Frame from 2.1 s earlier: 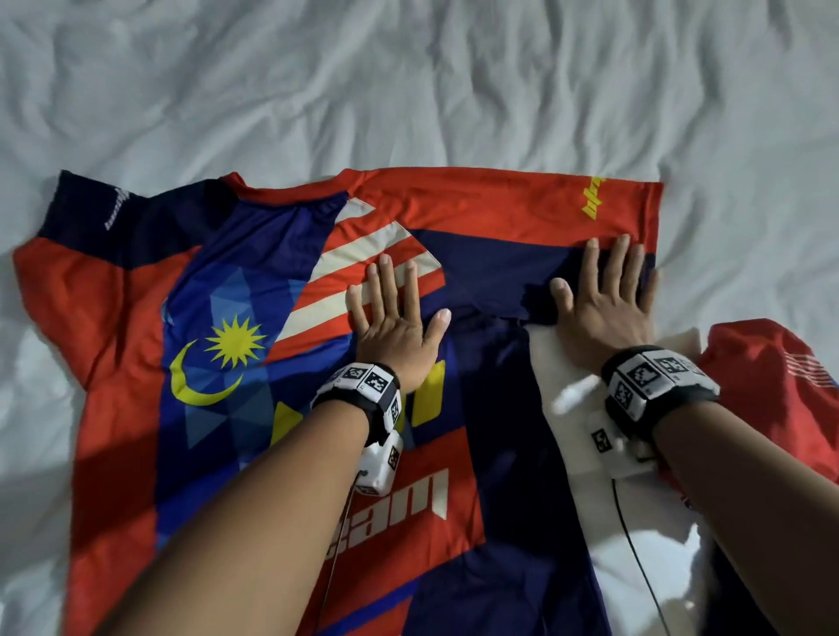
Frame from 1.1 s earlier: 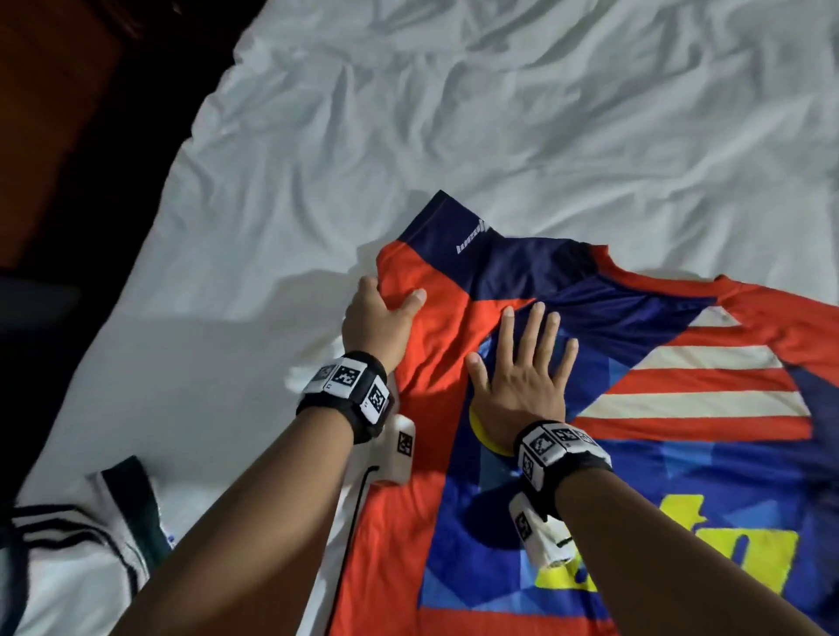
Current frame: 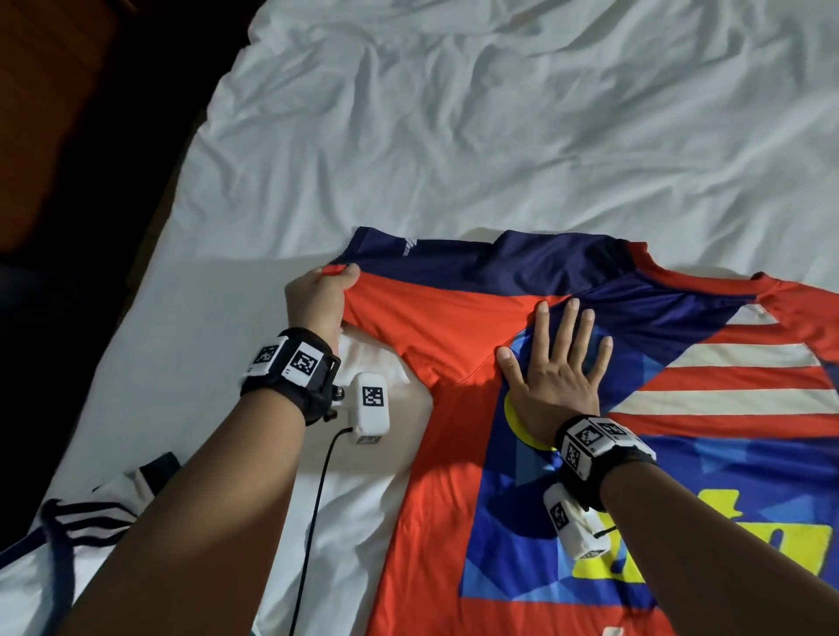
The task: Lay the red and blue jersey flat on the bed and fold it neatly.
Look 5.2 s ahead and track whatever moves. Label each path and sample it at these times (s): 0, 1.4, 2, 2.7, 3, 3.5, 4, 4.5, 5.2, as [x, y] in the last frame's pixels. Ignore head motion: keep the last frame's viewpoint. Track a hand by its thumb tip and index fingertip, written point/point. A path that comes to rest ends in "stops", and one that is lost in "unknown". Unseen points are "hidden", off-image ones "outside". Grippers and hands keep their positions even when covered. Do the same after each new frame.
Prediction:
red and blue jersey: [655, 492] [653, 467] [644, 482] [638, 527] stops
left hand: [363, 271]/[355, 277] [391, 271]/[364, 229] [326, 299]/[312, 289] [483, 456]/[494, 403] [498, 502]/[497, 437] outside/[515, 592] outside outside outside
right hand: [503, 348]/[546, 305] [519, 344]/[543, 309] [518, 341]/[548, 308] [518, 345]/[545, 301] [571, 494]/[589, 431] outside outside outside outside

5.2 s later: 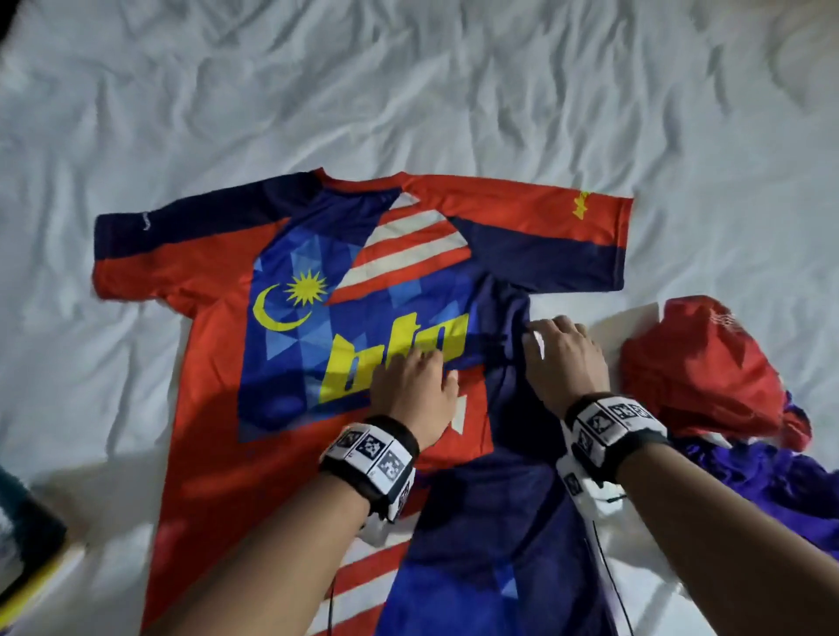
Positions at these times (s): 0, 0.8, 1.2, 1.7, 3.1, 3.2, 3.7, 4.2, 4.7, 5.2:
red and blue jersey: [367, 400] [369, 360] [363, 364] [327, 361] [314, 429] [311, 431] [316, 419] [318, 418] [321, 416] [332, 396]
left hand: [452, 373]/[436, 372] [524, 310]/[512, 308] [507, 303]/[503, 303] [407, 317]/[400, 321] [413, 512]/[414, 522] [415, 525]/[407, 540] [400, 566]/[395, 560] [390, 562]/[375, 558] [391, 578]/[377, 545] [365, 562]/[355, 507]
right hand: [531, 337]/[532, 337] [463, 193]/[471, 166] [466, 179]/[471, 181] [390, 164]/[397, 169] outside/[480, 596] outside/[461, 635] [465, 580]/[482, 593] [485, 612]/[490, 591] [505, 580]/[506, 566] [456, 564]/[476, 499]

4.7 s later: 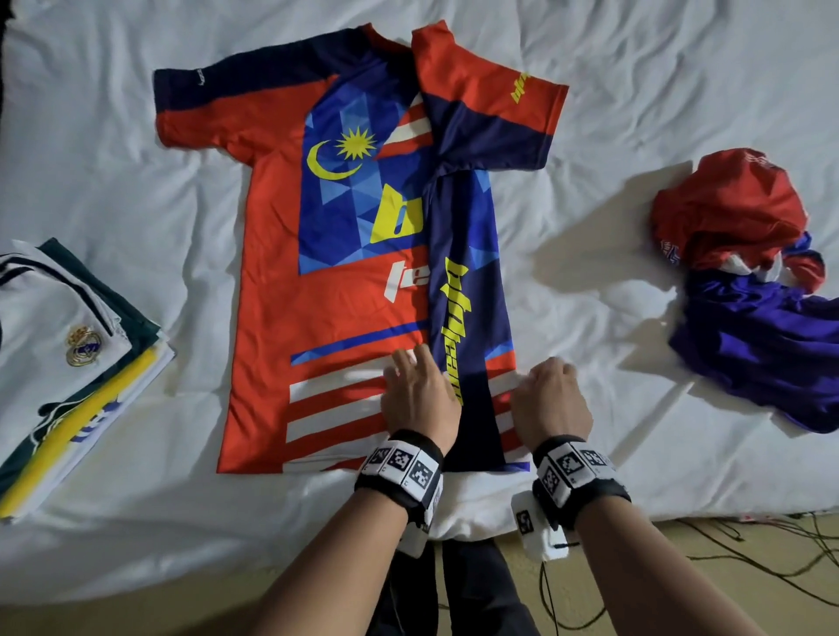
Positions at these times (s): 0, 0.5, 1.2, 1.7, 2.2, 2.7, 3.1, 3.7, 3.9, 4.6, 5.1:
red and blue jersey: [374, 252] [382, 237] [382, 237] [386, 197] [375, 183] [397, 208] [396, 237] [396, 246] [393, 248] [402, 249] [406, 244]
left hand: [438, 378]/[426, 355] [416, 364]/[404, 329] [268, 179]/[249, 189] [278, 178]/[266, 190] [320, 167]/[314, 177] [377, 220]/[369, 214] [329, 346]/[319, 335] [326, 405]/[320, 383] [338, 399]/[337, 381] [331, 393]/[315, 388] [390, 417]/[372, 402]
right hand: [538, 378]/[538, 374] [499, 355]/[515, 317] [327, 118]/[340, 124] [288, 58]/[296, 42] [297, 11]/[307, 16] [335, 80]/[335, 78] [378, 303]/[351, 298] [346, 296]/[370, 307] [365, 290]/[373, 295] [377, 385]/[392, 380] [375, 256]/[388, 284]

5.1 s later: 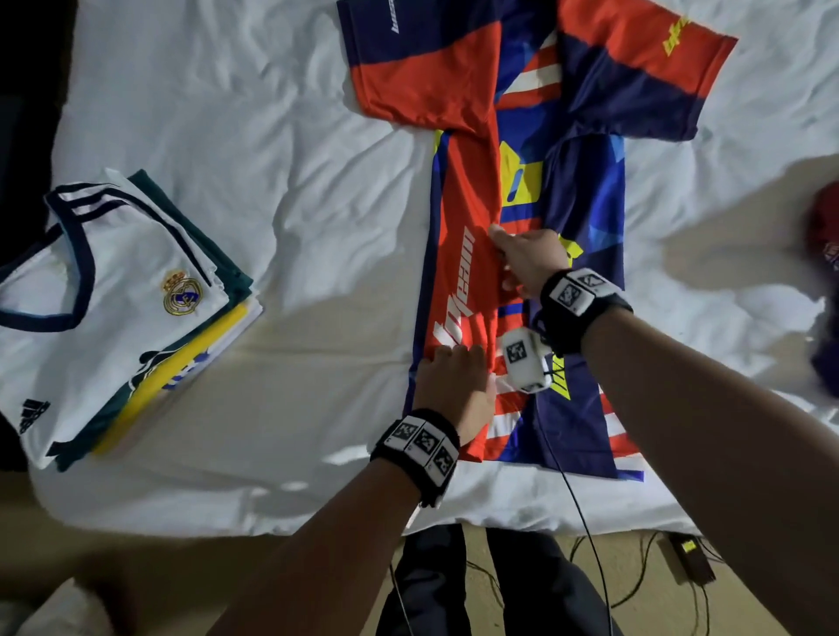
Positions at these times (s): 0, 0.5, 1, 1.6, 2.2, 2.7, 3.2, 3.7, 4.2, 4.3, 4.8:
red and blue jersey: [527, 216] [526, 218] [523, 201] [530, 147] [525, 162] [530, 158] [531, 164] [537, 172] [525, 180] [524, 174] [536, 167]
left hand: [485, 402]/[467, 384] [488, 332]/[478, 345] [399, 156]/[411, 118] [452, 106]/[445, 106] [419, 84]/[417, 88] [464, 89]/[443, 122] [464, 120]/[441, 75] [521, 131]/[518, 111] [598, 159]/[609, 146] [607, 137]/[612, 133] [523, 84]/[531, 96]
right hand: [490, 226]/[498, 259] [527, 226]/[529, 217] [497, 145]/[505, 138] [485, 67]/[466, 117] [506, 93]/[518, 101] [543, 121]/[579, 105] [496, 177]/[510, 135] [632, 113]/[620, 121] [677, 40]/[692, 13] [678, 22]/[683, 29] [653, 49]/[644, 65]

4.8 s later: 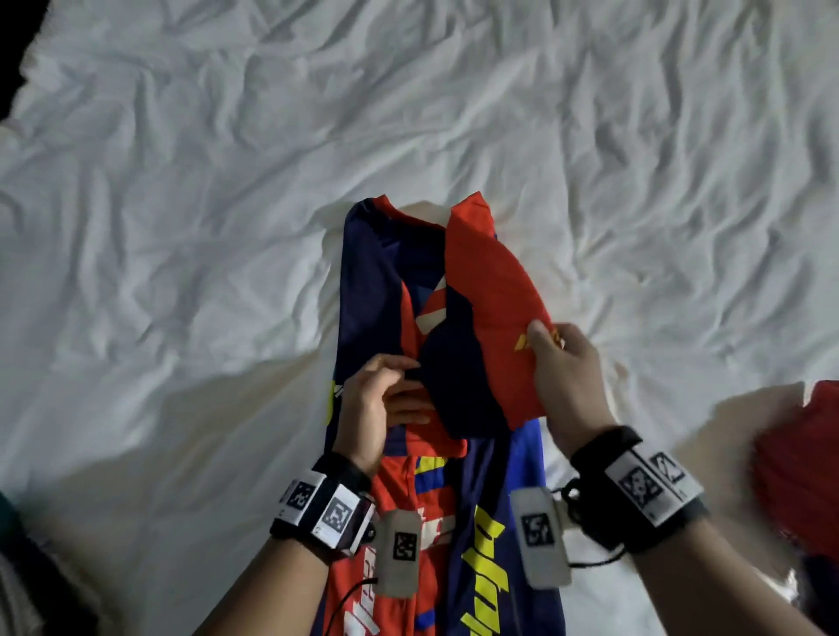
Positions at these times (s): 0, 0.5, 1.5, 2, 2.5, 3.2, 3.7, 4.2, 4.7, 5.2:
red and blue jersey: [439, 426] [437, 440] [444, 444] [444, 444] [444, 444] [440, 453] [438, 422] [440, 387] stops
left hand: [401, 370]/[417, 369] [396, 380]/[380, 361] [426, 394]/[394, 350] [425, 390]/[390, 343] outside outside [345, 542]/[359, 532] [349, 404]/[352, 386] [415, 469]/[394, 406] [394, 491]/[373, 435]
right hand: [537, 322]/[531, 338] [507, 397]/[509, 402] [485, 267]/[511, 236] [479, 429]/[504, 378] outside outside [530, 579]/[507, 547] [532, 413]/[514, 390] [446, 472]/[449, 410] [466, 486]/[484, 429]

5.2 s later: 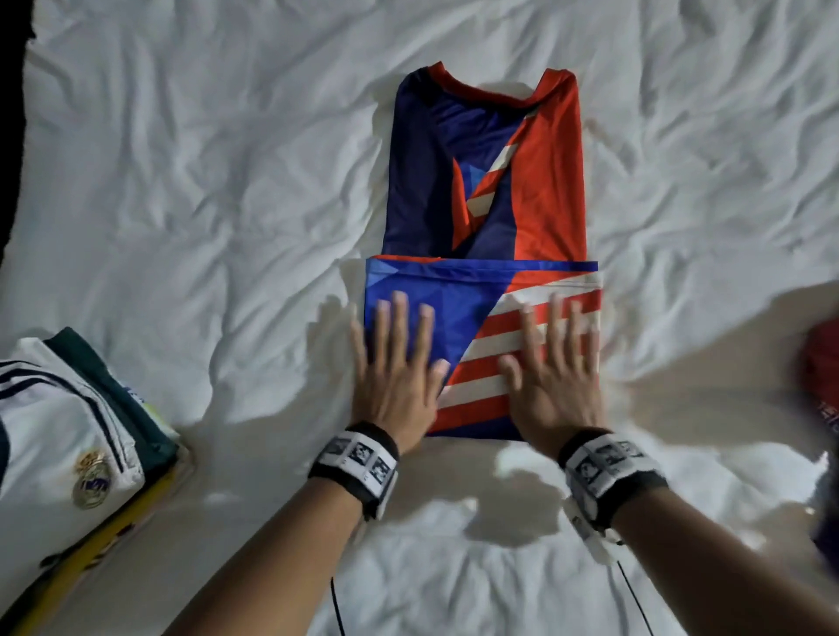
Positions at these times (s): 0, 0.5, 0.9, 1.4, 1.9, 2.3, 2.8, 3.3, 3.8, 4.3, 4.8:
red and blue jersey: [485, 266] [485, 266] [484, 267] [479, 391] [478, 476] [480, 414] [483, 360] [485, 338] stops
left hand: [439, 363]/[420, 311] [396, 415]/[374, 365] [394, 438]/[406, 402] [367, 585]/[385, 533] outside/[382, 605] [378, 402]/[390, 395] [396, 277]/[395, 277] [400, 242]/[395, 246] [458, 345]/[459, 298] [459, 388]/[454, 337] [541, 334]/[515, 348]
right hand: [509, 359]/[530, 310] [529, 437]/[550, 375] [558, 432]/[546, 388] [563, 585]/[542, 528] outside [610, 460]/[593, 447] [588, 302]/[579, 298] [591, 260]/[585, 260] [476, 347]/[486, 298] [496, 387]/[509, 342] [546, 392]/[573, 384]

